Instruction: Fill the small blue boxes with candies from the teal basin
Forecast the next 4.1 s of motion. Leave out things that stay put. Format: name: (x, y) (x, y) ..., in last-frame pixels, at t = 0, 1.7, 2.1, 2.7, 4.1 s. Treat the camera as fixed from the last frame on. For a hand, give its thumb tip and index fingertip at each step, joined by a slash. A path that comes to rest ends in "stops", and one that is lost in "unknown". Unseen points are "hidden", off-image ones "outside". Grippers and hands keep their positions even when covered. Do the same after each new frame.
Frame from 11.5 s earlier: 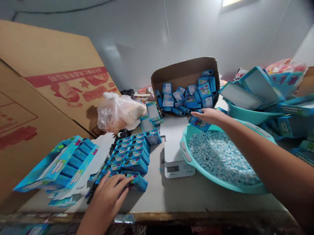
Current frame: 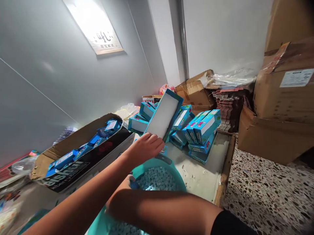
pair of empty blue display trays: (163, 116) (174, 136) stops
left hand: (160, 144)/(159, 145) (169, 150)/(164, 150) (85, 160)/(81, 168) (64, 205)/(60, 202) (33, 228)/(44, 223)

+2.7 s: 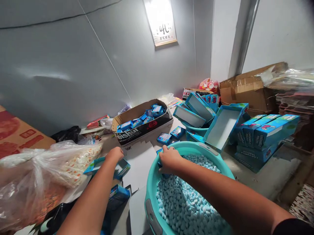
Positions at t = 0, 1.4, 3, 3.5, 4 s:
empty blue display tray: (104, 167) (110, 160) (209, 109) (206, 120) (206, 120)
left hand: (126, 153)/(124, 150) (115, 158)/(118, 158) (201, 132)/(205, 131) (198, 134)/(201, 133) (138, 153)/(140, 157)

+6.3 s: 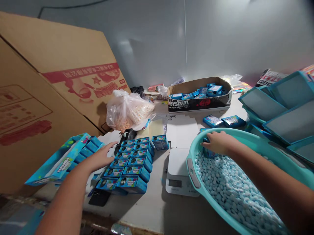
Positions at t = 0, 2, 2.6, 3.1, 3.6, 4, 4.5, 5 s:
bunch of small blue candy boxes: (126, 149) hidden (149, 120) (149, 123) stops

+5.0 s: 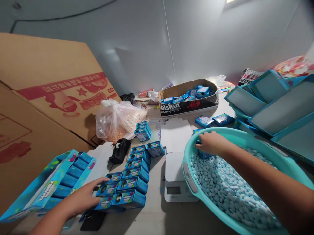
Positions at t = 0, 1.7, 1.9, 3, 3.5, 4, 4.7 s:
bunch of small blue candy boxes: (107, 190) (130, 139) (131, 139) (139, 140) stops
left hand: (96, 198)/(109, 180) (123, 139)/(123, 135) (126, 139)/(127, 135) (129, 146)/(130, 141) (121, 190)/(127, 175) unknown

